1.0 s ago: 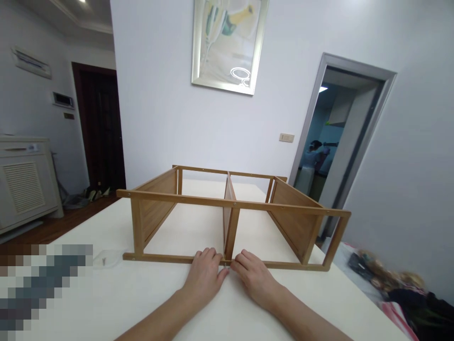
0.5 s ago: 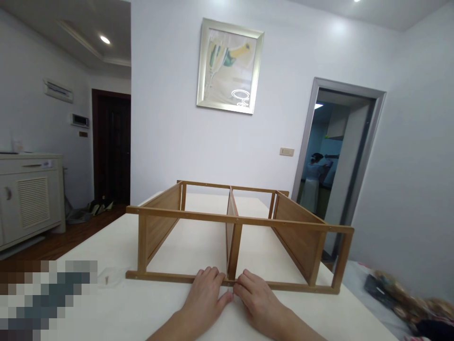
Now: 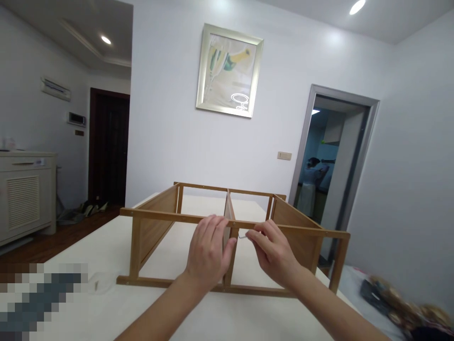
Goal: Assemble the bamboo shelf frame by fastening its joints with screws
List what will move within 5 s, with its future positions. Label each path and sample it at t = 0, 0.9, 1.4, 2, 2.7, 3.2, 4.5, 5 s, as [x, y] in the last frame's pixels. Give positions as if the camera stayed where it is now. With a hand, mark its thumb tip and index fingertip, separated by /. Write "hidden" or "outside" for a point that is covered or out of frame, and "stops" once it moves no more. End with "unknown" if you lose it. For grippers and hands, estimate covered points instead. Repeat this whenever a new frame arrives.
bamboo shelf frame: [230, 223] [227, 222] [227, 223] [228, 223] [227, 224] [220, 234] [227, 236] [217, 235]
small metal hex key: [243, 237] [235, 225] [233, 223] [237, 225] [237, 226] [237, 224] [183, 227] [143, 225]
left hand: [230, 238]/[231, 224] [235, 226]/[235, 221] [234, 224]/[235, 223] [235, 225]/[235, 222] [234, 226]/[235, 221] [177, 231]/[176, 233] [152, 231]/[142, 222] [144, 227]/[139, 211]
right hand: [256, 237]/[246, 238] [247, 220]/[238, 226] [243, 220]/[241, 229] [249, 222]/[242, 229] [249, 224]/[239, 228] [244, 222]/[239, 227] [194, 225]/[187, 228] [153, 219]/[148, 225]

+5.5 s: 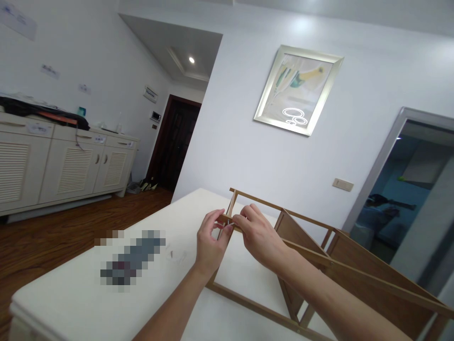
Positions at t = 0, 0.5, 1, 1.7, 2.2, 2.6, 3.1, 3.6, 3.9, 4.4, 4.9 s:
small metal hex key: [231, 224] [229, 222] [231, 222] [231, 224] [230, 222] [230, 222] [232, 223] [232, 224] [232, 223] [218, 269] [207, 286]
left hand: [228, 224]/[225, 210] [229, 221]/[225, 211] [229, 223]/[225, 210] [229, 222]/[225, 210] [228, 222]/[225, 211] [228, 221]/[224, 211] [228, 220]/[223, 211] [228, 220]/[223, 210] [229, 220]/[224, 211] [204, 251]/[206, 245] [194, 281]/[205, 276]
right hand: [241, 221]/[232, 226] [237, 221]/[233, 228] [241, 219]/[235, 226] [239, 218]/[237, 227] [238, 218]/[234, 225] [239, 218]/[236, 224] [242, 224]/[239, 228] [241, 224]/[237, 228] [241, 223]/[236, 225] [228, 269]/[222, 274] [216, 290]/[211, 290]

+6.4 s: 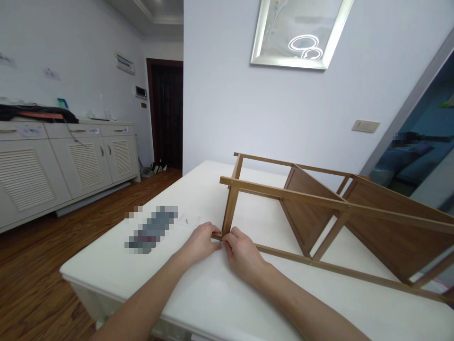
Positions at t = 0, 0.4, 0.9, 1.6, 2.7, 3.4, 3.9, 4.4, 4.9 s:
bamboo shelf frame: [309, 209] [309, 209] [309, 210] [302, 204] [302, 199] [305, 201] [308, 202] [316, 199] [309, 212]
small metal hex key: [221, 242] [223, 242] [223, 243] [223, 242] [224, 242] [224, 244] [223, 246] [233, 266] [347, 286]
left hand: [219, 244]/[221, 235] [218, 243]/[221, 234] [218, 242]/[221, 234] [220, 242]/[223, 238] [217, 244]/[224, 238] [217, 245]/[222, 238] [217, 244]/[222, 238] [232, 236]/[230, 241] [280, 256]/[284, 261]
right hand: [229, 242]/[224, 244] [228, 243]/[226, 246] [231, 245]/[228, 248] [230, 244]/[228, 249] [232, 243]/[228, 248] [236, 249]/[229, 252] [235, 251]/[229, 253] [242, 266]/[243, 269] [368, 293]/[362, 300]

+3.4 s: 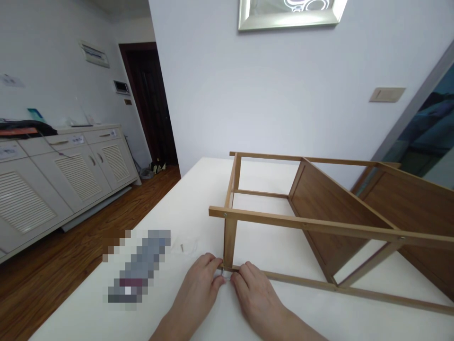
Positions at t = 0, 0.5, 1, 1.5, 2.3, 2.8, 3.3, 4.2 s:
bamboo shelf frame: [326, 218] [328, 219] [333, 221] [321, 222] [266, 197] [271, 200] [267, 199] [265, 199]
small metal hex key: [227, 276] [225, 276] [239, 310] [394, 336] [406, 335] [403, 315] [391, 312] [388, 309]
left hand: [218, 276]/[224, 264] [219, 276]/[224, 264] [234, 274]/[232, 276] [297, 282]/[302, 285] [241, 235]/[241, 235] [375, 303]/[364, 287] [371, 303]/[367, 296] [371, 301]/[369, 296]
right hand: [241, 282]/[234, 286] [241, 281]/[234, 285] [251, 307]/[253, 314] outside outside [431, 326]/[414, 326] [413, 321]/[398, 321] [414, 323]/[394, 320]

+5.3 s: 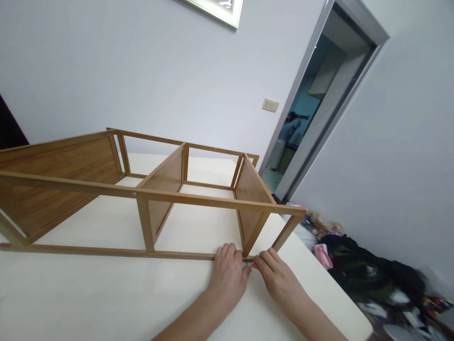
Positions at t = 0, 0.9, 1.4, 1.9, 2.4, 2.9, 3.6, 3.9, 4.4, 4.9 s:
bamboo shelf frame: [162, 195] [162, 195] [162, 196] [170, 198] [177, 192] stops
small metal hex key: [250, 265] [251, 265] [248, 262] [290, 238] [286, 215] [284, 213] [282, 214] [282, 214] [284, 215] [291, 207]
left hand: [243, 264]/[243, 260] [242, 264]/[243, 260] [238, 260]/[243, 263] [260, 252]/[263, 248] [281, 217]/[278, 204] [282, 213]/[279, 205] [282, 214]/[278, 206] [283, 213]/[278, 207] [280, 214]/[279, 205] [239, 238]/[231, 227]
right hand: [257, 266]/[252, 269] [262, 266]/[252, 266] [264, 267]/[252, 271] [306, 243]/[295, 241] [302, 218]/[289, 219] [303, 213]/[288, 219] [299, 217]/[289, 219] [299, 218]/[290, 220] [301, 218]/[289, 221] [303, 210]/[294, 214]

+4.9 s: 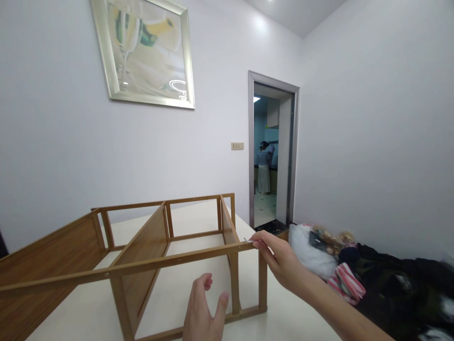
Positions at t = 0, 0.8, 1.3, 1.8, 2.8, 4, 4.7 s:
bamboo shelf frame: [143, 263] [167, 256] [185, 258] [184, 256] [163, 298] [186, 286] [200, 310]
small metal hex key: [249, 241] [274, 258] outside [299, 270] outside [220, 302] outside
left hand: [218, 289]/[211, 278] [247, 329]/[251, 321] outside unknown
right hand: [257, 241]/[254, 247] [283, 270]/[278, 263] outside [303, 292]/[296, 282] outside [223, 301]/[230, 310] outside

